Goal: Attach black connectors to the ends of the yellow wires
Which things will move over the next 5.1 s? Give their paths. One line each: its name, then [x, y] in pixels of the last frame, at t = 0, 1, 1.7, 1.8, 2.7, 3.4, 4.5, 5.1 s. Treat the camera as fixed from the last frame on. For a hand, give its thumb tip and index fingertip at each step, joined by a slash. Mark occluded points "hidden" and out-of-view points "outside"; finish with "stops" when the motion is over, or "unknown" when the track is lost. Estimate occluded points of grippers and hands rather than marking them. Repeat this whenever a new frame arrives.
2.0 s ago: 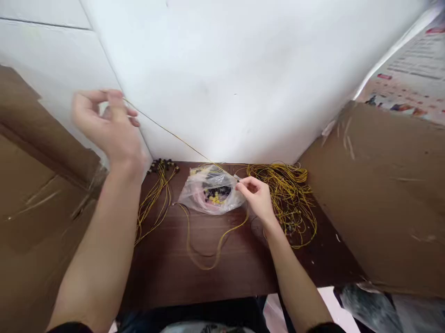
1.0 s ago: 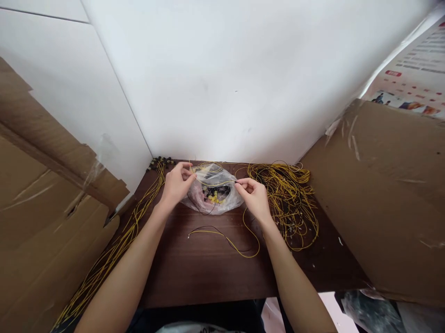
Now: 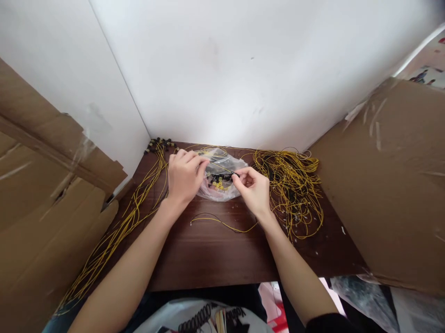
thin yellow and brown wire pair: [240, 230] [240, 205] [239, 200] [234, 203] [222, 174] [219, 166] [209, 161] [179, 184]
small black connector: [234, 173] [245, 166] [244, 167] [239, 169] [232, 175] [238, 174] [245, 176] [234, 176]
left hand: [209, 162]/[209, 165] [196, 163]/[183, 134] [237, 189]/[245, 190] [231, 184]/[242, 178] [214, 166]/[214, 166] [199, 155]/[201, 156] [176, 147]/[179, 149] [230, 182]/[235, 177]
right hand: [234, 177]/[234, 176] [245, 169]/[243, 169] [245, 169]/[245, 169] [239, 173]/[239, 171] [233, 179]/[233, 178] [238, 178]/[238, 176] [247, 177]/[247, 180] [234, 180]/[231, 180]

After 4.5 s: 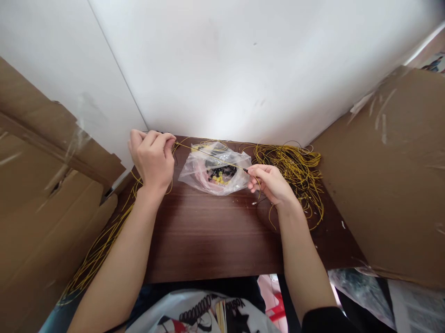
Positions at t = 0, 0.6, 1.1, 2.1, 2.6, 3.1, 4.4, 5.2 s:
thin yellow and brown wire pair: [209, 154] [178, 178] [177, 186] [176, 189] [177, 189] [176, 189] [177, 187] [176, 183]
small black connector: [245, 170] [234, 170] [226, 165] [223, 167] [224, 167] [224, 167] [228, 173] [224, 167]
left hand: [174, 139]/[178, 142] [231, 176]/[236, 171] [222, 169]/[227, 163] [221, 169]/[225, 165] [222, 170]/[226, 165] [225, 170]/[226, 166] [226, 176]/[227, 174] [223, 168]/[223, 167]
right hand: [247, 171]/[247, 174] [234, 173]/[231, 174] [236, 172]/[236, 172] [246, 165]/[245, 164] [248, 164]/[247, 162] [247, 165]/[246, 163] [236, 173]/[236, 178] [246, 167]/[246, 170]

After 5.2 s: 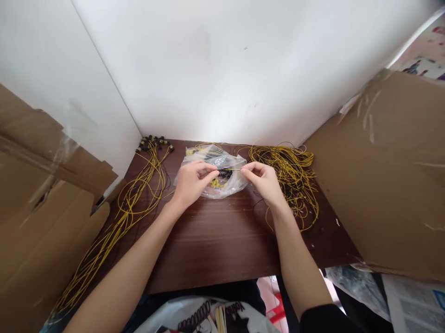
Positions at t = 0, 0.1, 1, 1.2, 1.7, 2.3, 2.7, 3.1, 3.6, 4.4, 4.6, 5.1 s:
thin yellow and brown wire pair: [171, 189] [171, 187] [167, 184] [167, 185] [167, 186] [166, 180] [168, 179] [170, 181] [169, 184] [163, 178] stops
small black connector: [220, 170] [217, 169] [216, 169] [217, 171] [231, 172] [232, 169] [235, 168] [232, 168] [225, 172] [232, 169] stops
left hand: [219, 172]/[219, 171] [216, 169]/[216, 173] [213, 172]/[214, 171] [216, 172]/[215, 173] [219, 173]/[218, 174] [216, 170]/[218, 169] [213, 174]/[219, 178] [217, 173]/[221, 169] [222, 175]/[221, 178] [205, 168]/[205, 172] [202, 166]/[202, 170] [201, 166]/[202, 170]
right hand: [242, 170]/[242, 173] [243, 169]/[243, 172] [241, 169]/[241, 172] [231, 176]/[230, 166] [232, 174]/[229, 171] [234, 170]/[230, 167] [238, 168]/[233, 168] [235, 171]/[229, 167] [228, 175]/[224, 170] [232, 173]/[230, 169] stops

